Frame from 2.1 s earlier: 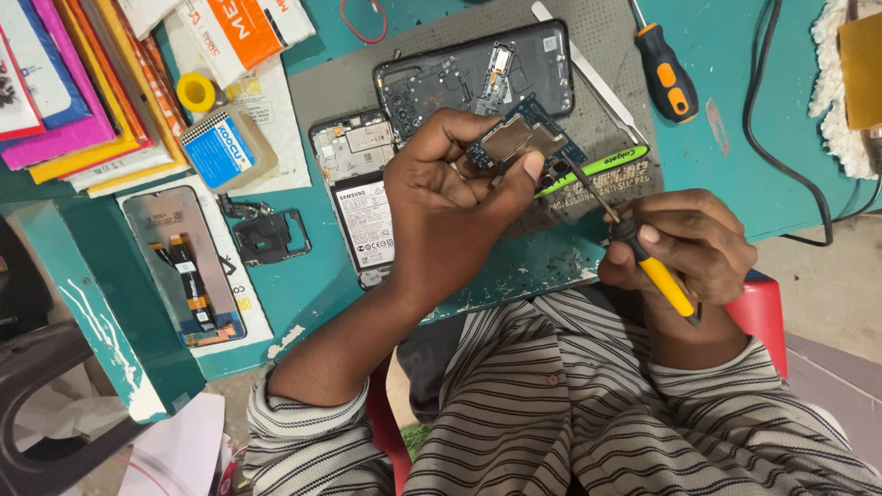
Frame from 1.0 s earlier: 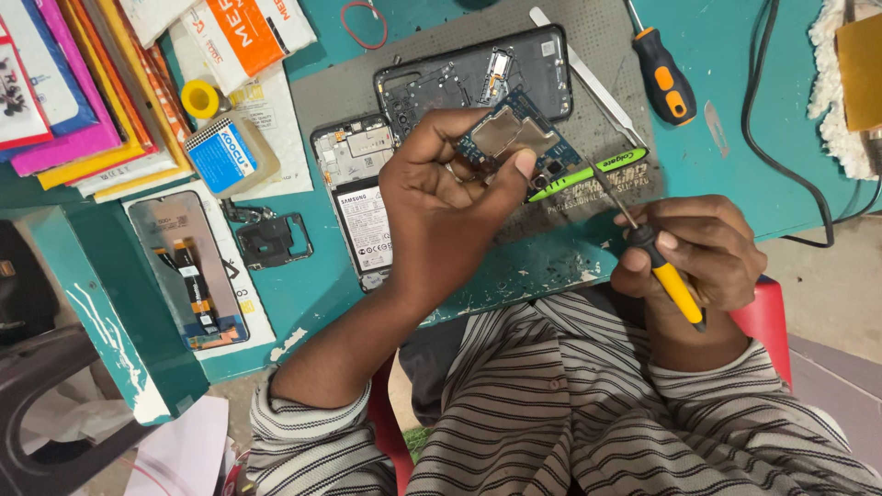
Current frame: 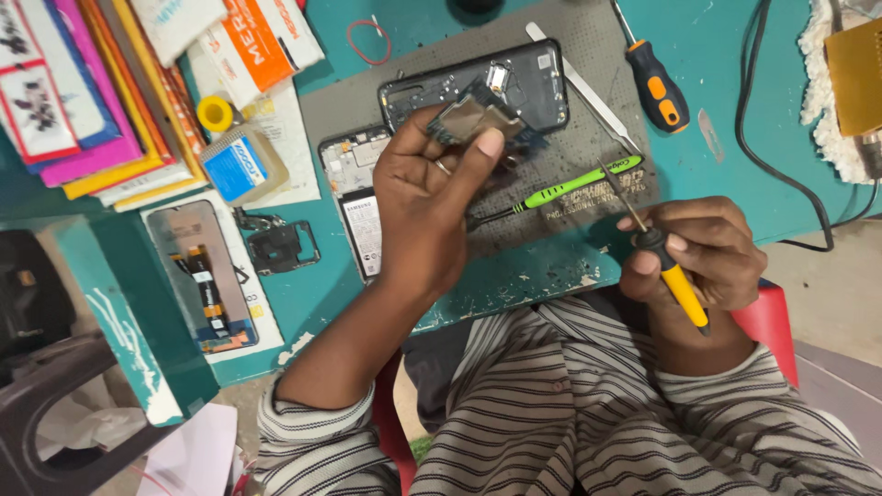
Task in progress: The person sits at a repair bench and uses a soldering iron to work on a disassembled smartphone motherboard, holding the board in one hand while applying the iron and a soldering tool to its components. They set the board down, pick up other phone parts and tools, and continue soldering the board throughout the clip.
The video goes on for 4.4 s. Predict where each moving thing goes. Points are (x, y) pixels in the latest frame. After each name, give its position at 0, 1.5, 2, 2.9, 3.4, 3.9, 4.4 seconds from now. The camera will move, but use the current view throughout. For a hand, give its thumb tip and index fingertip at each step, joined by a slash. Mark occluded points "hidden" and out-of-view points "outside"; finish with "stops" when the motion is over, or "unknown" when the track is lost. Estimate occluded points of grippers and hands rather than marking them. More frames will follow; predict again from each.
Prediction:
blue smartphone motherboard: (482, 127) (530, 175) (507, 208) (504, 232) stops
yellow-handled soldering iron: (656, 248) (748, 172) (748, 140) outside outside outside hidden
left hand: (487, 147)/(476, 119) (530, 197)/(532, 141) (503, 210)/(499, 174) (521, 259)/(515, 251) (523, 259)/(517, 249) (527, 260)/(519, 250) (522, 259)/(510, 249)
right hand: (631, 253)/(679, 241) (739, 199)/(758, 181) (795, 170)/(764, 172) outside outside outside (824, 186)/(763, 209)

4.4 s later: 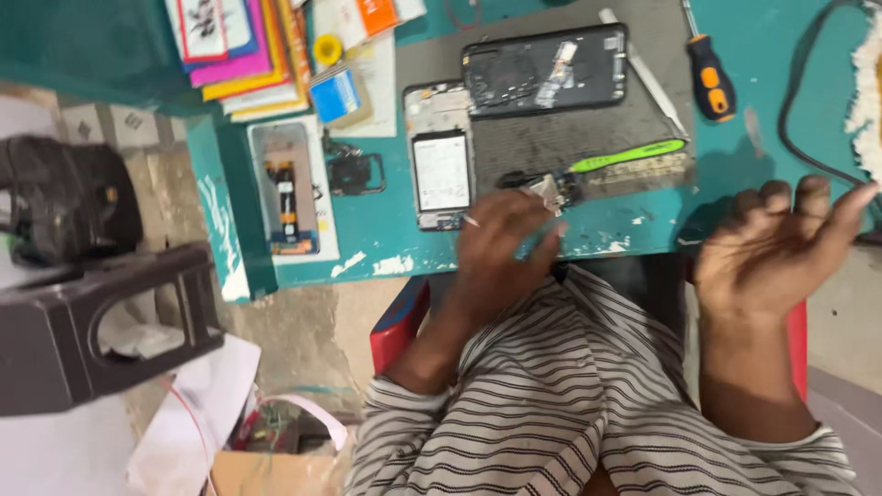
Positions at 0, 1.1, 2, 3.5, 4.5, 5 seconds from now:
square tub of yellow flux: (342, 96) (560, 267) (618, 233) (539, 256) (579, 233) (599, 234)
square plastic lid with blue label: (335, 96) (539, 267) (365, 108) (360, 124) stops
small steel scalpel blade: (754, 131) (754, 131) (754, 131) (725, 146) (719, 226) (616, 246)
left hand: (559, 225)/(550, 211) (560, 309)/(556, 219) (411, 110)/(326, 55) (565, 285)/(534, 223) (605, 263)/(534, 211) (610, 264)/(548, 223)
right hand: (863, 206)/(799, 222) (549, 306)/(559, 228) (590, 258)/(647, 186) (733, 169)/(749, 168) (695, 243)/(710, 257) (613, 250)/(638, 250)

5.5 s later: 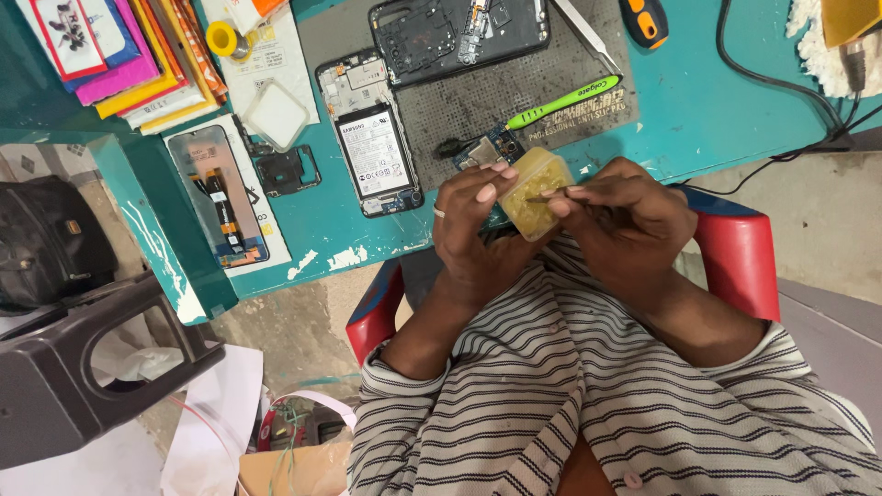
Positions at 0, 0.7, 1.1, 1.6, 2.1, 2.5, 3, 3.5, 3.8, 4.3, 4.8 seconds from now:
blue smartphone motherboard: (489, 152) (489, 152) (489, 152) (489, 152) (494, 154) (493, 160) (502, 222) (514, 228) stops
square tub of yellow flux: (536, 193) (538, 195) (436, 150) (269, 53) stops
small steel scalpel blade: (549, 197) (555, 197) (618, 167) (624, 151) (609, 146) (603, 149) (633, 228) (613, 236) (606, 235) (609, 233) (600, 236)
left hand: (564, 215)/(490, 191) (568, 218)/(494, 190) (484, 167)/(372, 131) (307, 55)/(179, 22) (505, 174)/(479, 131) (488, 172)/(483, 152) (491, 214)/(475, 173) (517, 215)/(504, 172) (518, 215)/(505, 172) (521, 213)/(509, 170) (520, 213)/(510, 163)
right hand: (556, 200)/(578, 195) (571, 193)/(591, 182) (664, 150)/(656, 175) (657, 154)/(659, 163) (636, 156)/(636, 157) (632, 161)/(630, 161) (650, 258)/(655, 249) (653, 251)/(640, 247) (645, 247)/(630, 245) (652, 250)/(641, 247) (648, 242)/(632, 238)

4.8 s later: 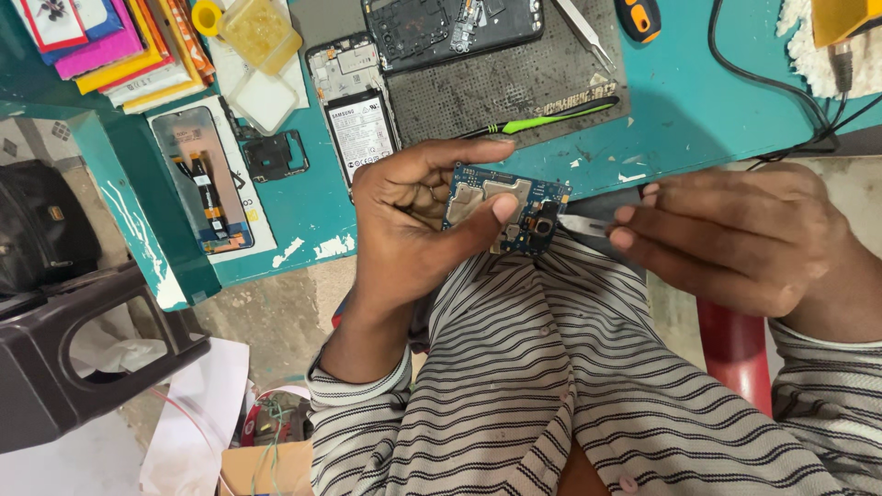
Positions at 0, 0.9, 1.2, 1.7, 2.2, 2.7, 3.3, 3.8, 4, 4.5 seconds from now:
blue smartphone motherboard: (504, 211) (484, 155) (485, 155) (486, 153) (489, 159) (492, 162) (480, 163) (495, 96) (483, 100) (483, 100)
small steel scalpel blade: (587, 226) (569, 160) (566, 153) (566, 168) (576, 156) (569, 162) (644, 155) (605, 132) (563, 89) (311, 15)
left hand: (508, 203)/(500, 151) (485, 142)/(480, 88) (488, 142)/(482, 89) (486, 139)/(481, 89) (490, 148)/(485, 97) (493, 150)/(488, 98) (481, 152)/(465, 131) (498, 95)/(479, 62) (433, 106)/(401, 81) (299, 53)/(203, 15)
right hand: (636, 235)/(619, 231) (631, 175)/(612, 162) (623, 164)/(606, 150) (619, 178)/(609, 163) (610, 160)/(610, 147) (606, 175)/(607, 155) (667, 154)/(680, 138) (619, 137)/(629, 137) (577, 102)/(583, 92) (358, 27)/(342, 19)

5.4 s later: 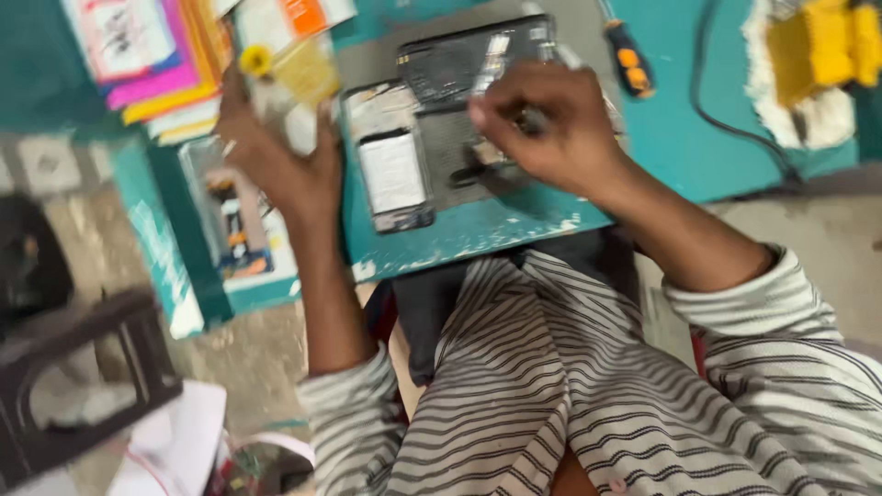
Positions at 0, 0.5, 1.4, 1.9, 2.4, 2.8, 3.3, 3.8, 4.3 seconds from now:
yellow-handled soldering iron: (861, 25) (861, 25) (562, 209) (550, 257) stops
small steel scalpel blade: hidden hidden hidden (642, 214) (620, 200) (587, 205) (583, 207) (576, 199) (573, 198)
left hand: (325, 96)/(228, 65) (642, 240)/(634, 197) (565, 217)/(591, 208) (535, 270)/(543, 278) (532, 278)/(536, 281) (530, 279)/(537, 281) (533, 276)/(526, 258) (524, 271)/(542, 275) (528, 272)/(542, 272)
right hand: (488, 120)/(491, 108) (853, 101)/outside (600, 266)/(611, 264) (657, 212)/(662, 206) (633, 215)/(640, 200) (601, 215)/(600, 202) (604, 216)/(601, 203) (597, 211)/(596, 200) (596, 210)/(590, 195)

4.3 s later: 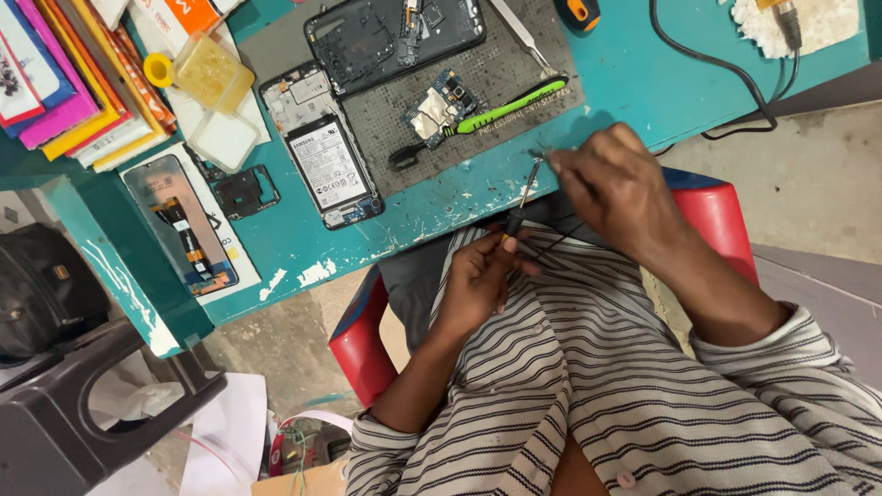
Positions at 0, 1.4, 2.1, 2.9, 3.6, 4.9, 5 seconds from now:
blue smartphone motherboard: (441, 109) (441, 109) (441, 102) (411, 49) (417, 62) (425, 83) (426, 81)
yellow-handled soldering iron: (514, 223) (613, 166) (702, 113) (610, 111) (634, 96) (555, 143) (554, 143)
small steel scalpel blade: (542, 156) (645, 34) stops
left hand: (510, 239)/(528, 235) (628, 197)/(645, 177) (454, 119)/(416, 92) (431, 57)/(422, 33) (430, 72)/(426, 44) (442, 81)/(429, 74) (443, 78)/(431, 72)
right hand: (570, 163)/(561, 148) (664, 201)/(660, 167) (746, 122)/(710, 137) (596, 117)/(610, 81) (632, 98)/(624, 90) (526, 133)/(542, 135) (524, 132)/(542, 137)

